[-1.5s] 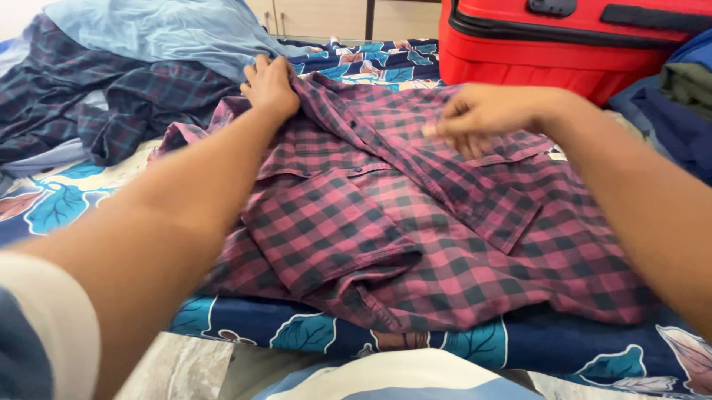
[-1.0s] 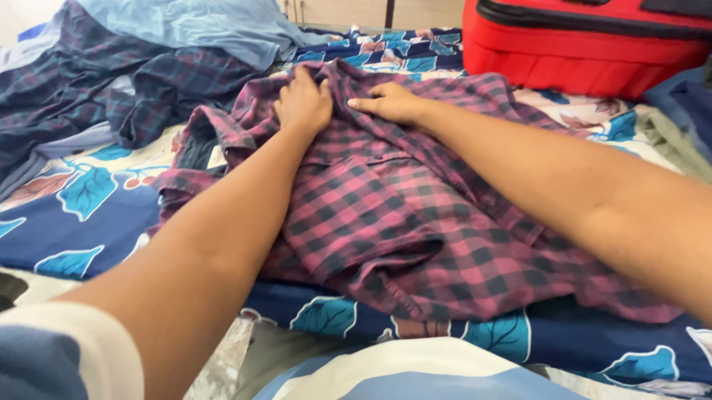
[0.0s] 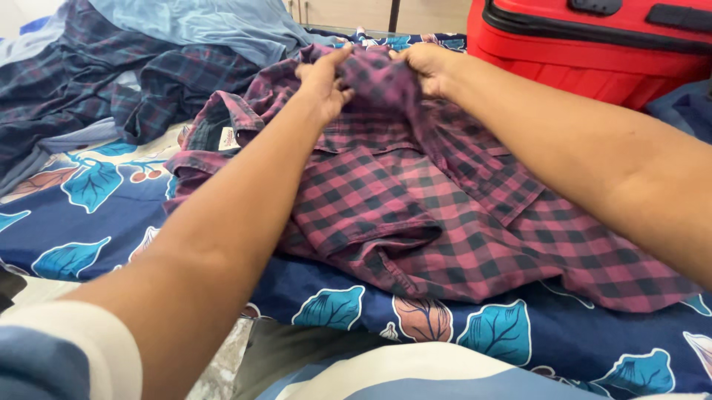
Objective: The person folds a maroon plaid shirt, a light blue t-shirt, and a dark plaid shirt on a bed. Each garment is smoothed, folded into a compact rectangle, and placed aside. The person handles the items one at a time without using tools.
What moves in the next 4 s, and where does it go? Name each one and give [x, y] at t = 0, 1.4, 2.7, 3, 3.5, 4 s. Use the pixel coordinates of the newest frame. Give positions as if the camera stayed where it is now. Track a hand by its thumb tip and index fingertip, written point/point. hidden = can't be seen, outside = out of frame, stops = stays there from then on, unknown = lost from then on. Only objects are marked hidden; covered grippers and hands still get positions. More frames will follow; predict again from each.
left hand: [346, 55]/[309, 65] [336, 78]/[325, 57] [344, 114]/[344, 105] [364, 71]/[378, 88] [353, 94]/[323, 58] [365, 124]/[364, 103]
right hand: [390, 54]/[381, 60] [450, 89]/[437, 97] [545, 161]/[504, 131] [446, 25]/[411, 34] [373, 40]/[355, 40] [384, 137]/[379, 110]

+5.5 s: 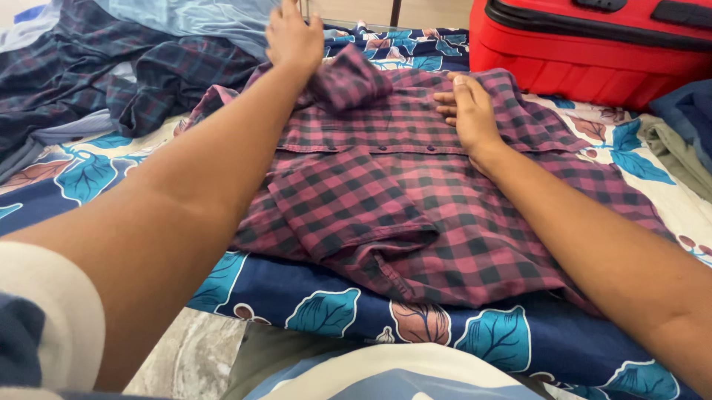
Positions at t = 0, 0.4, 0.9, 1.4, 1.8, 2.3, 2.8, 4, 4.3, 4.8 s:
maroon plaid shirt: [406, 178] [404, 178] [414, 179] [411, 175] [407, 175] [403, 176] [405, 176] [420, 138] [418, 124] [419, 160]
left hand: [319, 14]/[302, 1] [369, 97]/[361, 75] [352, 97]/[351, 77] [350, 96]/[349, 76] [350, 98]/[348, 76] [349, 98]/[347, 75] [348, 101]/[348, 80] [326, 39]/[313, 17] [324, 12]/outside [273, 190]/[275, 162]
right hand: [460, 79]/[446, 77] [420, 110]/[420, 99] [521, 98]/[530, 99] [555, 93]/[556, 89] [446, 96]/[450, 69] [441, 107]/[447, 91] [438, 111]/[444, 93] [500, 55]/[497, 41] [504, 45]/[514, 36] [622, 191]/[592, 170]

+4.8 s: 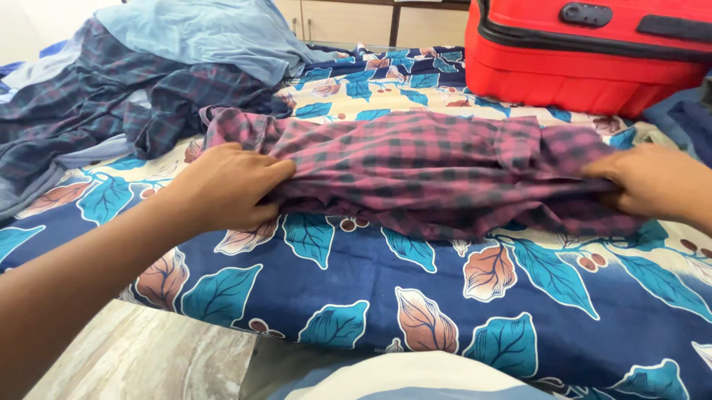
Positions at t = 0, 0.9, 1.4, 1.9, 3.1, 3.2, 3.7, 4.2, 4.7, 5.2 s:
maroon plaid shirt: [417, 172] [426, 177] [428, 173] [429, 173] [426, 172] [421, 172] [414, 173] [414, 149] stops
left hand: [278, 207]/[279, 179] [422, 162]/[423, 146] [419, 161]/[419, 147] [420, 161]/[419, 147] [418, 160]/[417, 143] [410, 154]/[403, 127] [299, 159]/[286, 140] [359, 117]/[363, 78] [377, 148]/[369, 126] [268, 93]/[231, 75]
right hand: [618, 195]/[587, 176] [520, 130]/[527, 124] [563, 115]/[566, 119] [574, 146]/[562, 125] [561, 132]/[576, 123] [525, 129]/[528, 102] [504, 148]/[504, 140] [497, 94]/[490, 65] [403, 154]/[412, 126] [399, 152]/[408, 125]

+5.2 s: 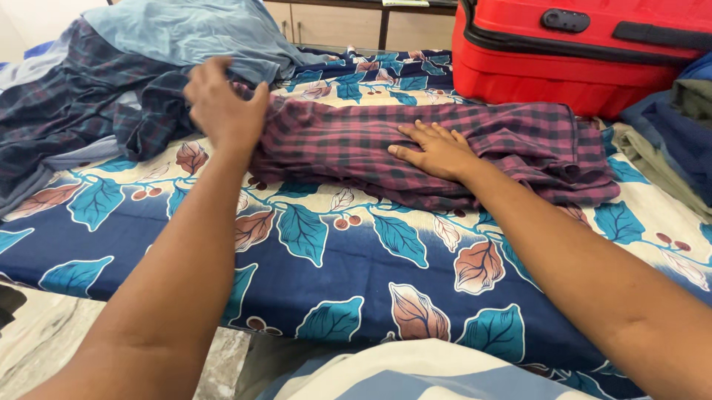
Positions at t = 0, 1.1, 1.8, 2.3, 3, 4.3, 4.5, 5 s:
maroon plaid shirt: [412, 153] [399, 152] [447, 149] [453, 147] [518, 149] [521, 139] [503, 120] [415, 141]
left hand: [265, 92]/[228, 73] [249, 99]/[246, 104] [315, 87]/[340, 68] [294, 77]/[323, 72] [391, 109]/[398, 105] [430, 108]/[422, 99] [381, 90]/[390, 101] [373, 86]/[376, 77]
right hand: [395, 153]/[404, 127] [387, 90]/[381, 93] [372, 81]/[349, 89] [367, 100]/[376, 81] [587, 101]/[590, 97] [492, 159]/[476, 133] [495, 108]/[483, 90] [458, 42]/[436, 53]

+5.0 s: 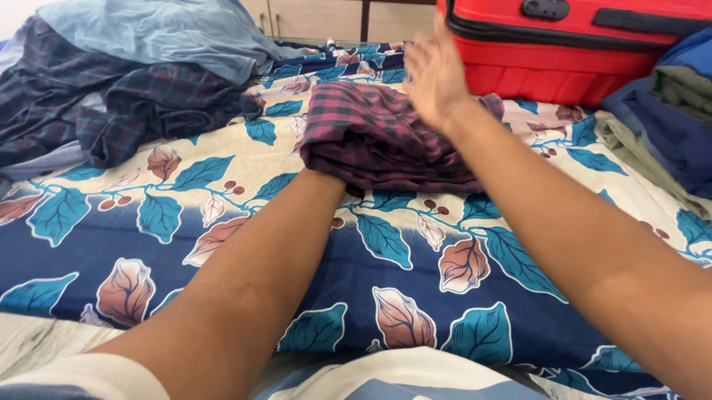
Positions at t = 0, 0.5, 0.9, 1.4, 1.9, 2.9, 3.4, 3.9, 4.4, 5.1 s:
maroon plaid shirt: [395, 139] [408, 137] [423, 129] [438, 131] [469, 138] [461, 144] [457, 139] [534, 115] outside outside
left hand: [349, 84]/[353, 75] [381, 94]/[373, 71] [400, 104]/[398, 77] [402, 97]/[391, 72] [437, 124]/[434, 99] [447, 148]/[433, 103] [449, 106]/[448, 105] [508, 78]/[535, 93] outside/[695, 138] [425, 97]/[425, 85]
right hand: [433, 37]/[413, 49] [438, 70]/[415, 82] [426, 60]/[396, 84] [425, 96]/[426, 65] [456, 104]/[457, 72] [454, 137]/[464, 113] [460, 114]/[460, 96] [582, 69]/[550, 78] outside outside

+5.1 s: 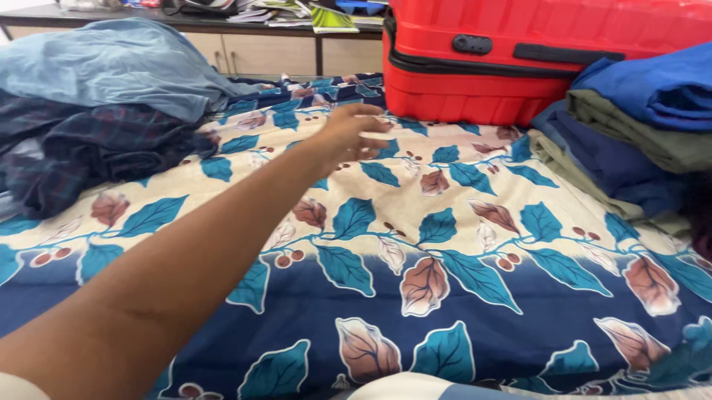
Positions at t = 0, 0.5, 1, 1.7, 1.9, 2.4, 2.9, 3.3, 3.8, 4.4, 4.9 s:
light blue t-shirt: [111, 67] [111, 67] [124, 73] [144, 85] [191, 145] [300, 161] [330, 162] [330, 170] [338, 161] [316, 172] [291, 173]
left hand: [380, 125]/[381, 113] [222, 113]/[219, 98] [211, 134]/[205, 113] [264, 91]/[241, 82] [374, 187]/[382, 163] [307, 144]/[305, 141] [323, 184]/[321, 163] [325, 202]/[334, 170] [314, 155]/[306, 148] [301, 140]/[294, 132] [337, 152]/[342, 146]
right hand: [660, 61]/[668, 44] [361, 101]/[357, 94] [314, 119]/[310, 117] [320, 112]/[307, 116] [326, 124]/[308, 118] [397, 133]/[396, 125] [386, 198]/[382, 173] [382, 198]/[378, 176] [410, 183]/[403, 159] [411, 160]/[409, 144] [379, 178]/[371, 159]

